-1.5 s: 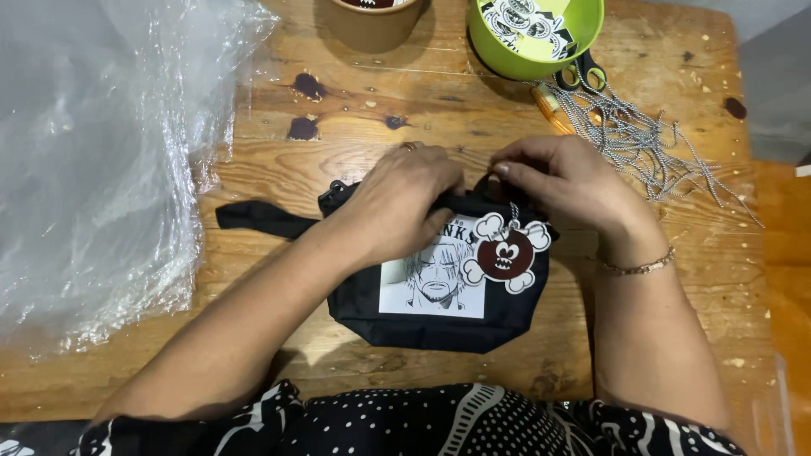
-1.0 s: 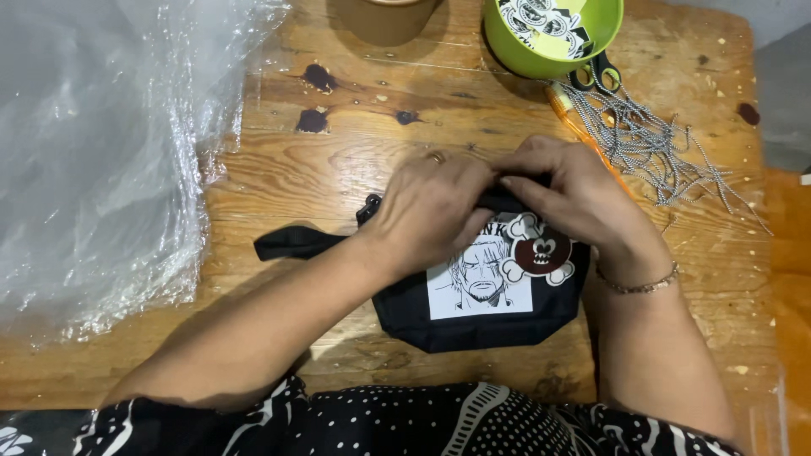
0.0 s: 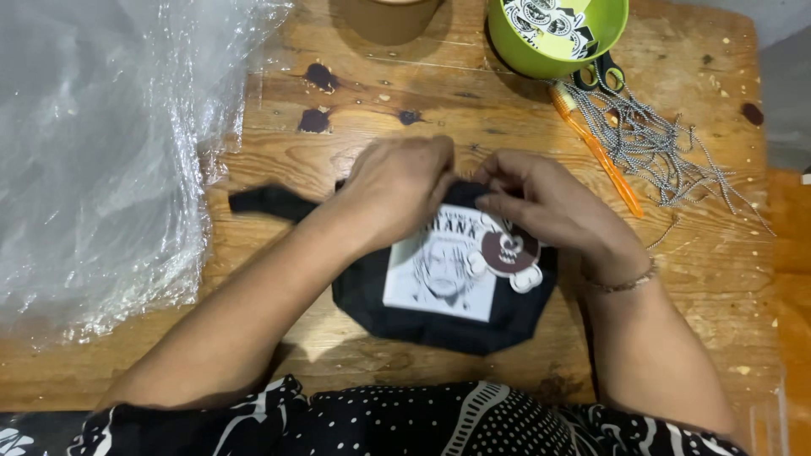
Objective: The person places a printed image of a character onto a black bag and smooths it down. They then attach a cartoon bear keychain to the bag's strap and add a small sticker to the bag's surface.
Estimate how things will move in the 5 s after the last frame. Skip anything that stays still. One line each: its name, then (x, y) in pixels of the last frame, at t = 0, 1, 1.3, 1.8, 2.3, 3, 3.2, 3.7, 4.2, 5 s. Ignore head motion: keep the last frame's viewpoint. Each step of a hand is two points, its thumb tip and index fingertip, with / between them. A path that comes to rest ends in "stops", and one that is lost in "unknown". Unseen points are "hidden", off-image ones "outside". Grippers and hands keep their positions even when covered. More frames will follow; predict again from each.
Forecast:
black pouch with character print and skull tag: (441, 266) (431, 223) (428, 226) (428, 219) (429, 214) (427, 213) (429, 210) (429, 211) (425, 211) (428, 202)
left hand: (450, 175)/(441, 174) (430, 132)/(413, 127) (408, 139)/(403, 120) (391, 136)/(385, 120) (460, 183)/(425, 125) (461, 208)/(428, 129) (449, 189)/(426, 131) (447, 187)/(430, 131) (464, 236)/(430, 129) (446, 211)/(432, 146)
right hand: (475, 213)/(469, 196) (432, 177)/(440, 131) (430, 178)/(434, 132) (431, 178)/(439, 129) (439, 174)/(446, 125) (434, 193)/(450, 129) (457, 171)/(470, 109) (436, 268)/(436, 229) (479, 228)/(489, 200) (412, 285)/(428, 211)

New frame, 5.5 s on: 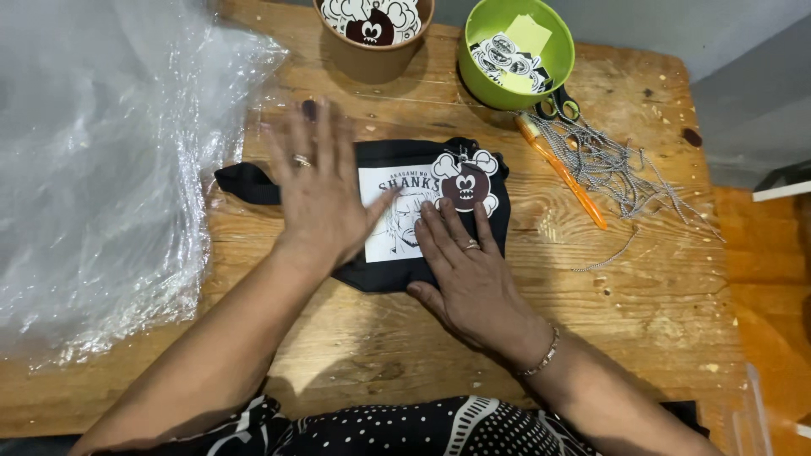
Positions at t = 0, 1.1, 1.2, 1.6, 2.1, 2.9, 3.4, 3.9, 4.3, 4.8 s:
black pouch with character print and skull tag: (405, 215) (416, 214) (413, 211) (423, 210) stops
NAWRI logo sticker: hidden hidden hidden hidden hidden hidden hidden (534, 48) (525, 46) (515, 66)
left hand: (402, 189)/(343, 126) (390, 183)/(377, 133) (387, 177)/(386, 130) (414, 172)/(404, 173) (490, 38)/(487, 55) (506, 30)/(509, 14) (516, 26)/(510, 33) (512, 43)/(516, 41) (494, 34)/(519, 12) (508, 66)/(499, 70)
right hand: (406, 288)/(414, 223) (408, 244)/(410, 220) (407, 247)/(404, 220) (566, 91)/(562, 83) (526, 66)/(536, 49) (542, 32)/(538, 45) (528, 48)/(541, 42) (545, 32)/(548, 28) (537, 58)/(524, 26) (526, 82)/(528, 66)

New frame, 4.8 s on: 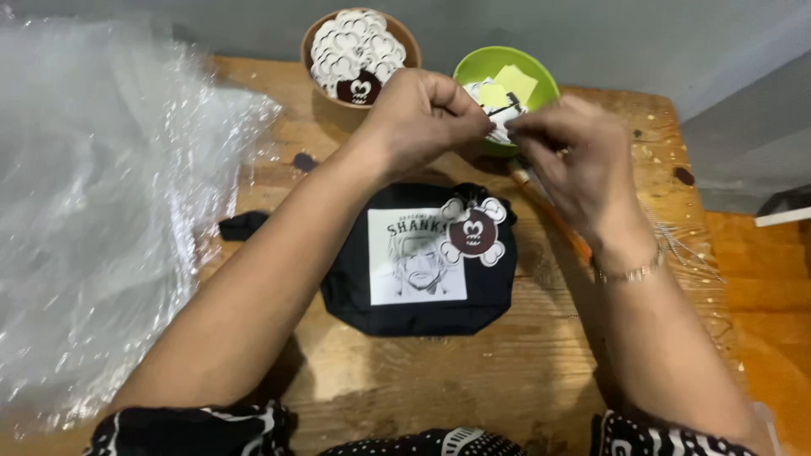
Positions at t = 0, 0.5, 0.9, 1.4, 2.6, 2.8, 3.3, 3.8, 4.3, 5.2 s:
NAWRI logo sticker: (499, 127) (448, 254) (436, 279) (420, 294) (400, 294) (389, 298) (381, 300) (371, 304) (376, 306) (370, 288)
left hand: (492, 127)/(483, 132) (429, 255)/(441, 222) (412, 285)/(428, 237) (393, 295)/(409, 269) (393, 323)/(389, 289) (374, 303)/(370, 295) (370, 310)/(361, 298) (357, 344)/(350, 307) (359, 341)/(361, 300) (340, 310)/(343, 260)
right hand: (512, 139)/(512, 125) (479, 254)/(479, 230) (469, 276)/(467, 258) (446, 289)/(445, 279) (426, 289)/(423, 282) (413, 293)/(408, 285) (400, 299)/(406, 291) (389, 315)/(388, 298) (391, 322)/(397, 304) (485, 268)/(494, 249)

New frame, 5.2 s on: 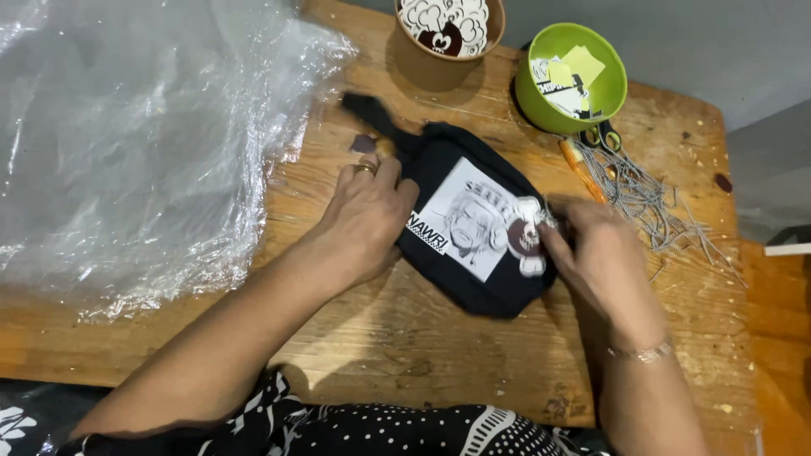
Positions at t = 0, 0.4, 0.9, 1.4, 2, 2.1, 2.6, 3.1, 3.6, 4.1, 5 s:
black pouch with character print and skull tag: (471, 222) (474, 250) (462, 257) (461, 257) (452, 251) (453, 251) (452, 253) (452, 255) stops
NAWRI logo sticker: (427, 233) (425, 223) (420, 219) (420, 221) (413, 212) (413, 210) (414, 207) (419, 212) (403, 202) stops
clear plastic bag: hidden hidden hidden hidden hidden hidden hidden hidden (132, 137) (152, 128) (143, 74)
left hand: (390, 253)/(403, 204) (403, 242)/(414, 164) (424, 252)/(429, 172) (427, 244)/(439, 195) (412, 231)/(429, 187) (415, 232)/(429, 182) (414, 234)/(418, 183) (421, 238)/(416, 202) (287, 134)/(214, 54) (223, 118)/(219, 123) outside
right hand: (538, 230)/(546, 215) (532, 249)/(546, 250) (517, 246)/(531, 218) (515, 245)/(531, 218) (495, 249)/(518, 219) (498, 248)/(523, 218) (427, 250)/(421, 203) (433, 229)/(424, 203) (407, 202)/(402, 173) (363, 193)/(354, 182) (210, 164)/(187, 130)

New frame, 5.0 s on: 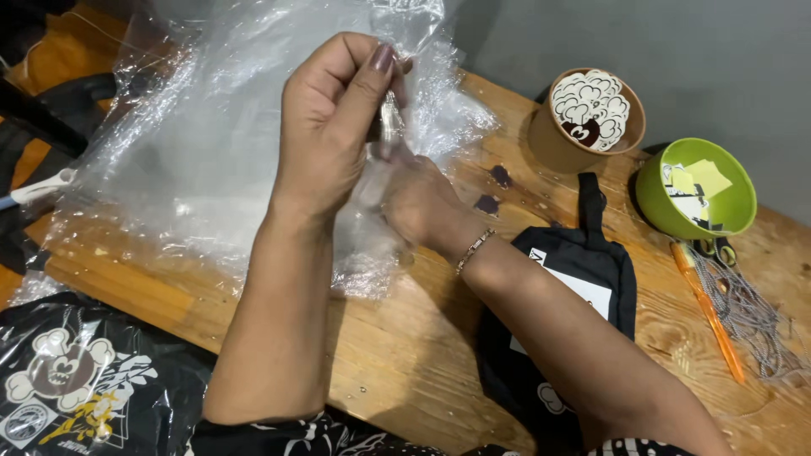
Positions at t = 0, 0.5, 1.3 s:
clear plastic bag: (393, 127) (433, 134) (589, 212)
left hand: (389, 53)/(402, 75) (387, 59)/(397, 63) (486, 81)/(465, 125)
right hand: (369, 193)/(362, 162) (401, 162)/(404, 159) (705, 184)/(549, 214)

